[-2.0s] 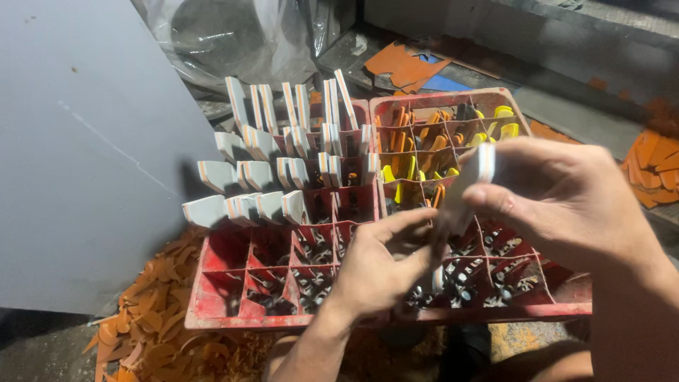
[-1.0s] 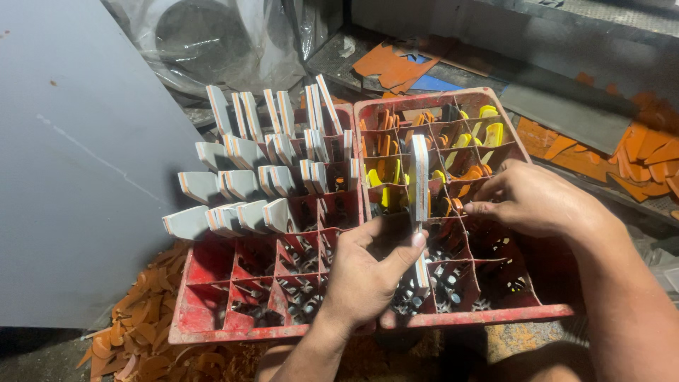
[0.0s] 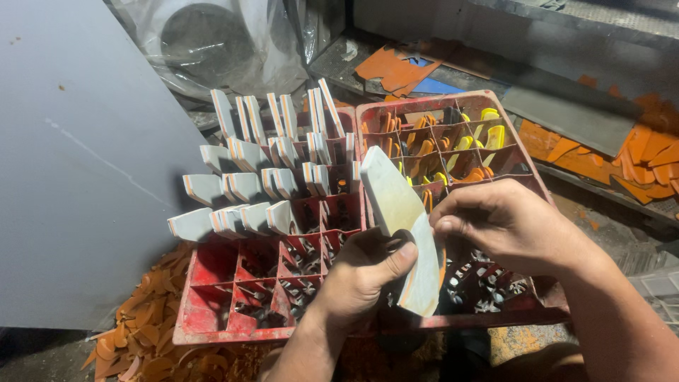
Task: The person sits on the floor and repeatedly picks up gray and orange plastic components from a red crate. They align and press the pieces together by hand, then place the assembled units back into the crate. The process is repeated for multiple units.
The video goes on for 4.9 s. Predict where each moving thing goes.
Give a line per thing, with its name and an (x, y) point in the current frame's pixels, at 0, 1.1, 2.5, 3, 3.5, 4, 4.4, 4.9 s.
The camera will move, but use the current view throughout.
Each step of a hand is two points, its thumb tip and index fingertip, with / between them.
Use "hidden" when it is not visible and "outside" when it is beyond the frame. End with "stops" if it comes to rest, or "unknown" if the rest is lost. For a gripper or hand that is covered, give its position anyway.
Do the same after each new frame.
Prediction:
gray layered knife-shaped blank: (405, 228) (465, 181) (445, 202) (444, 200) (444, 198) (438, 203) (472, 194) (472, 191)
orange and black handle piece: (441, 263) (426, 249) (415, 221) (418, 221) (417, 221) (415, 221) (434, 229) (437, 231)
left hand: (416, 245)/(431, 241) (411, 254)/(418, 239) (418, 239)/(409, 211) (418, 238)/(408, 216) (417, 237)/(407, 215) (414, 235)/(409, 219) (431, 249)/(440, 239) (440, 258)/(446, 239)
right hand: (441, 231)/(433, 227) (466, 190)/(449, 185) (428, 220)/(422, 206) (424, 216)/(414, 203) (424, 214)/(415, 200) (421, 224)/(420, 203) (454, 214)/(435, 176) (447, 214)/(433, 188)

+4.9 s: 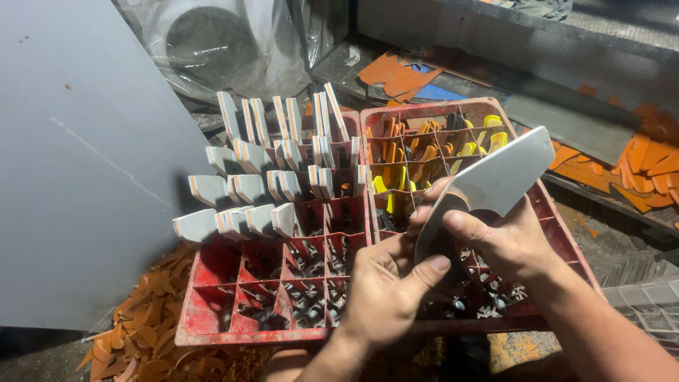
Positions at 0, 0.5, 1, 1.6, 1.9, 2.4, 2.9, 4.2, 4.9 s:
gray layered knife-shaped blank: (475, 196) (476, 197) (480, 199) (485, 228) (468, 232) (378, 188) (402, 208) (407, 212) (405, 213)
orange and black handle piece: (440, 236) (440, 238) (443, 242) (452, 280) (443, 270) (393, 230) (410, 244) (409, 256) (407, 258)
orange and black handle piece: hidden hidden hidden hidden hidden hidden (508, 179) (427, 249) (425, 249)
left hand: (443, 262)/(449, 244) (436, 252)/(451, 248) (434, 258)/(451, 259) (436, 291)/(451, 318) (447, 277)/(462, 266) (391, 217)/(405, 207) (413, 227)/(425, 215) (416, 246)/(428, 233) (415, 247)/(426, 234)
right hand: (450, 219)/(436, 193) (455, 212)/(439, 185) (463, 222)/(437, 184) (474, 247)/(458, 231) (469, 244)/(452, 229) (504, 208)/(505, 212) (537, 195)/(531, 169) (427, 235)/(417, 200) (426, 232)/(418, 201)

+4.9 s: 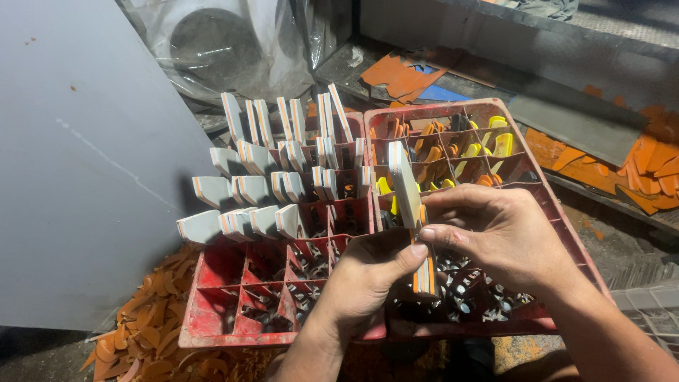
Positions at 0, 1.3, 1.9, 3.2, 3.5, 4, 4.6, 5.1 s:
gray layered knife-shaped blank: (410, 214) (402, 211) (404, 215) (453, 202) (450, 204) (438, 191) (492, 216) (524, 226)
orange and black handle piece: (412, 260) (406, 259) (407, 262) hidden hidden hidden (470, 253) (496, 281)
orange and black handle piece: (430, 251) (423, 251) (425, 257) (443, 255) (440, 254) (436, 236) (480, 259) (513, 281)
left hand: (419, 249)/(431, 236) (418, 251)/(428, 229) (418, 256)/(432, 229) (427, 271)/(439, 255) (449, 310)/(439, 272) (457, 275)/(431, 238) (478, 297)/(446, 294) (486, 299)/(459, 273)
right hand: (430, 235)/(422, 203) (432, 303)/(414, 196) (433, 314)/(415, 203) (471, 228)/(458, 194) (464, 225)/(477, 207) (453, 218)/(451, 193) (556, 160)/(481, 218) (582, 216)/(490, 237)

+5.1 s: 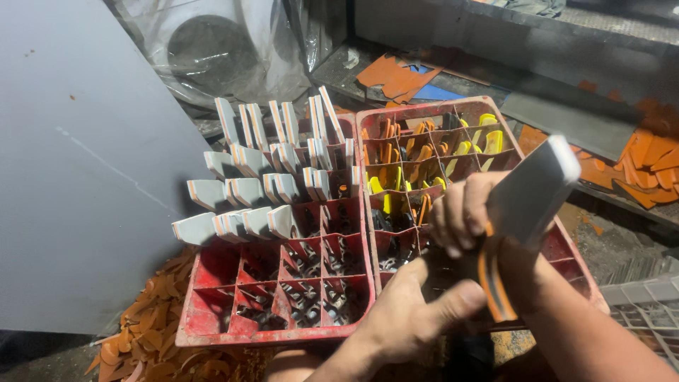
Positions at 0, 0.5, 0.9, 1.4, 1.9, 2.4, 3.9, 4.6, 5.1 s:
gray layered knife-shaped blank: (511, 221) (433, 208) (429, 209) (423, 204) (481, 241) (447, 264) hidden hidden hidden
orange and black handle piece: (485, 276) (457, 263) (437, 254) (413, 244) (447, 286) hidden hidden hidden hidden
orange and black handle piece: (502, 276) (472, 264) (451, 255) (427, 245) (461, 289) hidden hidden hidden hidden
gray layered knife-shaped blank: (281, 223) (281, 223) (281, 223) (281, 223) (281, 223) (281, 223) (281, 223) (281, 223) (291, 196)
left hand: (474, 293)/(451, 270) (437, 263)/(442, 265) (439, 261)/(443, 259) (430, 261)/(440, 267) (395, 219)/(453, 226) (445, 265)/(443, 242) (387, 242)/(371, 257) (295, 242)/(280, 200) (299, 218)/(283, 184)
right hand: (564, 209)/(480, 233) (419, 239)/(402, 216) (419, 239)/(404, 219) (442, 225)/(402, 205) (534, 157)/(455, 227) (510, 223)/(424, 221) unknown

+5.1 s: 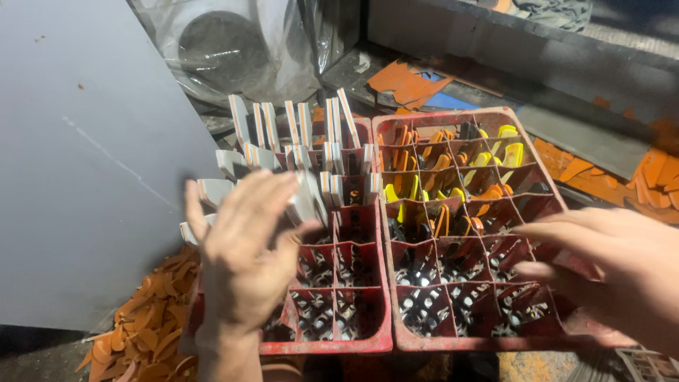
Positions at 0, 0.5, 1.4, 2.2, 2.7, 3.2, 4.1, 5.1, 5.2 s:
gray layered knife-shaped blank: (306, 202) (458, 247) (451, 235) (423, 225) (416, 220) (407, 220) (414, 234) (418, 241) (418, 241)
orange and black handle piece: hidden hidden hidden (469, 225) (469, 223) (501, 199) (458, 262) (432, 272) (432, 273)
left hand: (312, 224)/(298, 188) (384, 249)/(387, 214) (448, 275)/(438, 238) (431, 249)/(432, 236) (425, 243)/(428, 234) (415, 241)/(422, 233) (425, 260)/(432, 240) (431, 270)/(438, 255) (432, 271)/(438, 256)
right hand: (528, 275)/(520, 228) (477, 277)/(454, 204) (471, 260)/(459, 194) (476, 221)/(472, 212) (471, 229)/(464, 207) (514, 173)/(512, 173) (464, 254)/(460, 214) (439, 263)/(429, 233) (440, 262)/(430, 233)

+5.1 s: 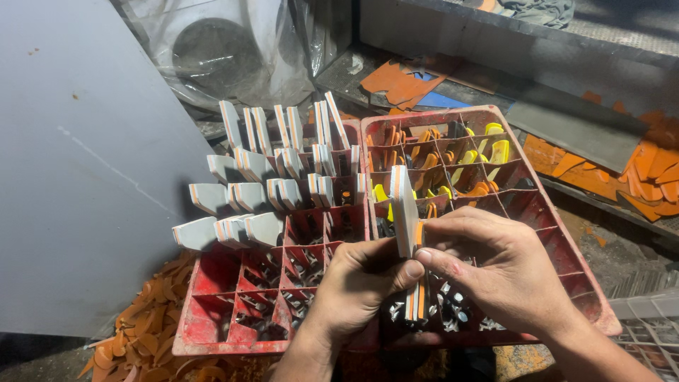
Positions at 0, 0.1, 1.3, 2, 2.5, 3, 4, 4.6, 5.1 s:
gray layered knife-shaped blank: (407, 239) (407, 239) (391, 228) (388, 238) (417, 215) (443, 215) (449, 204) (465, 197) (484, 186)
orange and black handle piece: (421, 268) (421, 269) (408, 265) (403, 280) (425, 258) (434, 265) (435, 246) (446, 246) (464, 229)
left hand: (420, 267)/(427, 252) (421, 267)/(427, 252) (408, 255)/(414, 232) (406, 273)/(415, 256) (412, 285)/(417, 256) (432, 322)/(420, 270) (448, 294)/(409, 239) (440, 281)/(412, 294) (459, 288)/(412, 276)
right hand: (427, 260)/(417, 230) (428, 259)/(418, 230) (416, 325)/(405, 214) (423, 328)/(410, 220) (431, 249)/(435, 250) (466, 237)/(464, 230) (457, 228)/(450, 206) (466, 226)/(455, 198) (474, 211)/(467, 175)

